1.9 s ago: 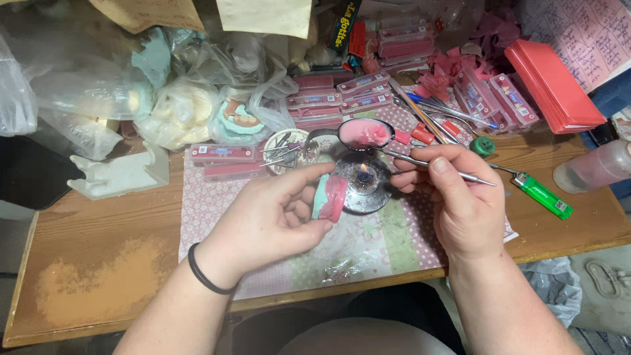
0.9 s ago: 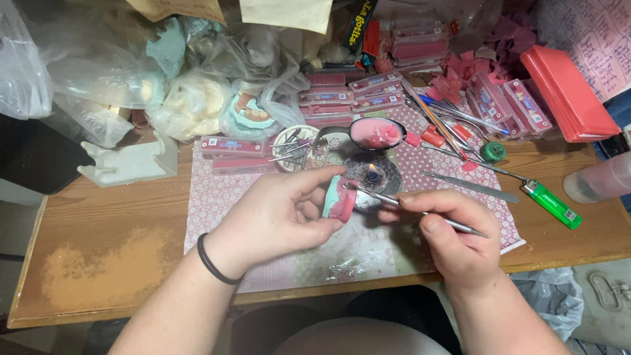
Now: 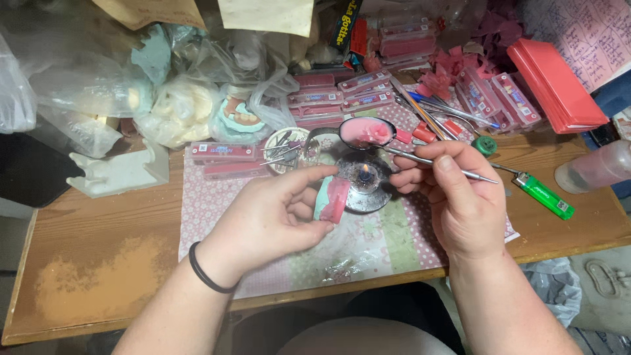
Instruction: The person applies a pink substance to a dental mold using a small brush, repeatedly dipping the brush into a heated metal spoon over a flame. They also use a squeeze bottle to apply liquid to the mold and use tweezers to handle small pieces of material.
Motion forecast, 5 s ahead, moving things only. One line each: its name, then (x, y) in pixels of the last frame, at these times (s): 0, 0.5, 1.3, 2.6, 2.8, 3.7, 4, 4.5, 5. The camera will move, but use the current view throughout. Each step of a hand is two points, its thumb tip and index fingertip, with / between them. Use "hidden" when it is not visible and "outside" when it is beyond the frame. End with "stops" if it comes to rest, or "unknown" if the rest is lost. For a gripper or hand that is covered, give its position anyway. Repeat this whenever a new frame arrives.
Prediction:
slim metal wax spatula: (434, 164) (413, 209) (412, 217) (411, 214) (411, 207) (409, 216) (427, 193) (429, 190) (434, 199)
right hand: (441, 159)/(421, 154) (422, 216)/(402, 205) (417, 228)/(397, 210) (421, 226)/(400, 205) (420, 215)/(401, 197) (419, 232)/(397, 207) (438, 196)/(423, 190) (423, 182)/(415, 181) (433, 198)/(421, 189)

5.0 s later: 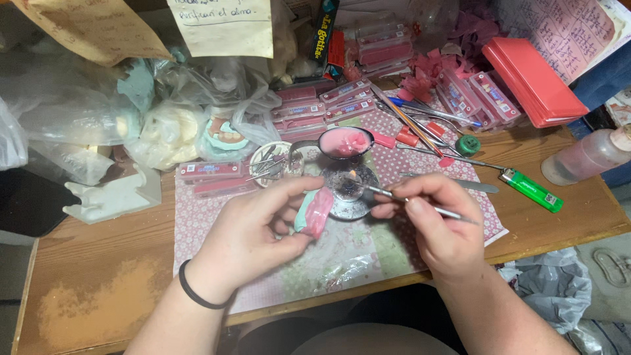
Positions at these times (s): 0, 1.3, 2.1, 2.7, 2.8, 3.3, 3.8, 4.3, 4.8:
slim metal wax spatula: (412, 202) (423, 193) (409, 193) (407, 218) (394, 228) (390, 227) (388, 225) (389, 225) (392, 230)
right hand: (411, 201)/(400, 193) (418, 187)/(405, 179) (408, 186)/(391, 183) (410, 224)/(384, 214) (399, 236)/(373, 227) (393, 235)/(369, 222) (392, 233)/(370, 220) (391, 234)/(368, 217) (396, 241)/(369, 225)

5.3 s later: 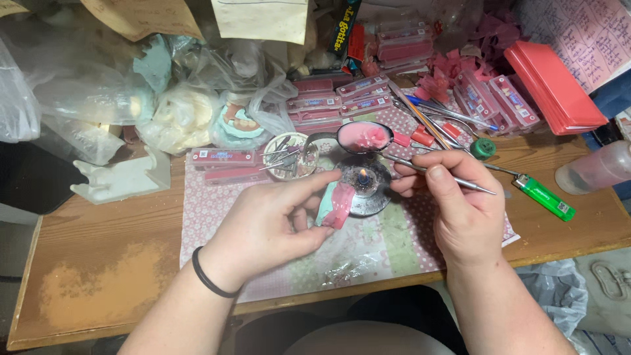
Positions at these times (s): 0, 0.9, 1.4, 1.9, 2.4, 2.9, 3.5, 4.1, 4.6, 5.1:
teal dental mold with pink wax: (335, 205) (335, 205) (333, 204) (331, 204) (331, 204) (332, 207) (334, 208) (324, 200) (320, 195) (318, 190)
slim metal wax spatula: (431, 173) (410, 218) (413, 231) (407, 239) (410, 239) (409, 218) (409, 224) (439, 180) (433, 169) (432, 170)
left hand: (322, 234)/(339, 179) (326, 234)/(340, 179) (322, 235)/(337, 177) (325, 234)/(337, 178) (325, 234)/(337, 177) (324, 236)/(338, 180) (324, 236)/(340, 183) (323, 231)/(332, 173) (323, 225)/(327, 155) (321, 219)/(327, 156)
right hand: (432, 166)/(418, 161) (414, 227)/(397, 212) (417, 242)/(397, 231) (416, 253)/(394, 239) (418, 251)/(397, 238) (417, 233)/(401, 210) (418, 239)/(399, 220) (446, 185)/(437, 171) (439, 169)/(425, 159) (437, 171)/(423, 159)

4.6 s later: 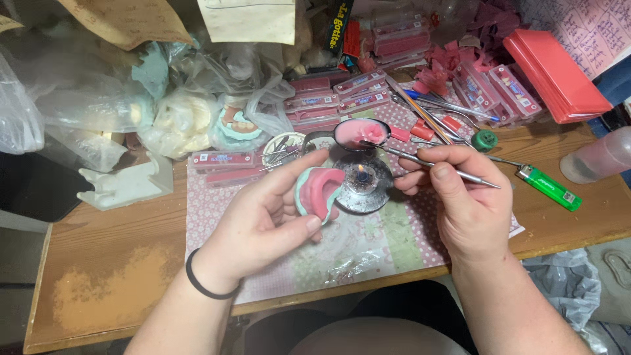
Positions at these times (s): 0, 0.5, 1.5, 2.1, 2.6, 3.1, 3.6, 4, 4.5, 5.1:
slim metal wax spatula: (432, 165) (431, 166) (408, 206) (420, 195) (424, 188) (428, 187) (420, 212) (401, 228) (404, 228) (404, 222)
left hand: (322, 224)/(324, 154) (319, 219)/(324, 155) (324, 226)/(328, 171) (323, 225)/(329, 171) (324, 228)/(330, 169) (326, 225)/(328, 163) (323, 225)/(330, 173) (324, 229)/(333, 181) stops
right hand: (437, 164)/(424, 154) (436, 166)/(422, 154) (420, 220)/(404, 201) (438, 211)/(416, 186) (421, 180)/(411, 180) (424, 177)/(414, 179) (422, 221)/(398, 204) (401, 235)/(380, 224) (406, 238)/(385, 225) (406, 237)/(387, 216)

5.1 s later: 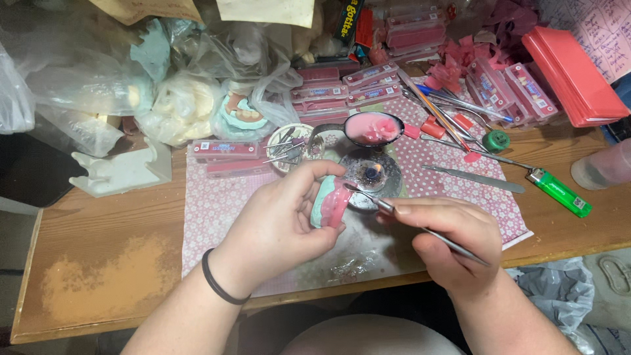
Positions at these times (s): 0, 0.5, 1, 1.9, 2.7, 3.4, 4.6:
slim metal wax spatula: (417, 224) (410, 224) (406, 241) (448, 173) (424, 205) (410, 221) (443, 188)
right hand: (419, 239)/(399, 216) (409, 238)/(390, 214) (404, 256)/(383, 235) (443, 170)/(437, 158) (434, 214)/(414, 198) (418, 234)/(400, 219) (435, 179)/(423, 178)

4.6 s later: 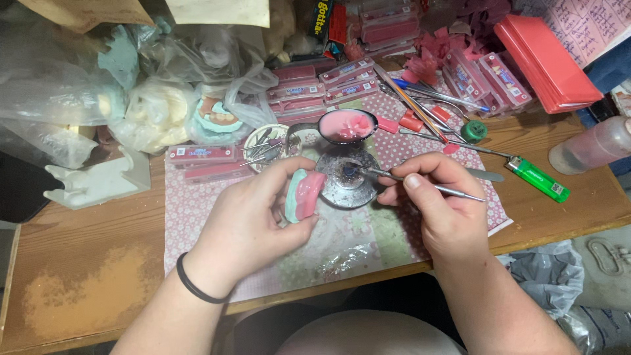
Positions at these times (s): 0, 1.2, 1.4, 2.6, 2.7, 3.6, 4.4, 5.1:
slim metal wax spatula: (417, 182) (397, 217) (396, 222) (384, 240) (386, 228) (417, 162) (384, 225) (386, 226)
left hand: (308, 224)/(312, 170) (310, 230)/(314, 174) (311, 228)/(316, 175) (311, 224)/(316, 170) (312, 227)/(317, 170) (313, 234)/(317, 178) (313, 232)/(315, 182) (312, 233)/(314, 184)
right hand: (408, 174)/(398, 173) (395, 225)/(374, 208) (392, 228)/(372, 214) (380, 253)/(358, 234) (385, 242)/(364, 222) (415, 160)/(402, 150) (387, 236)/(371, 225) (392, 238)/(374, 227)

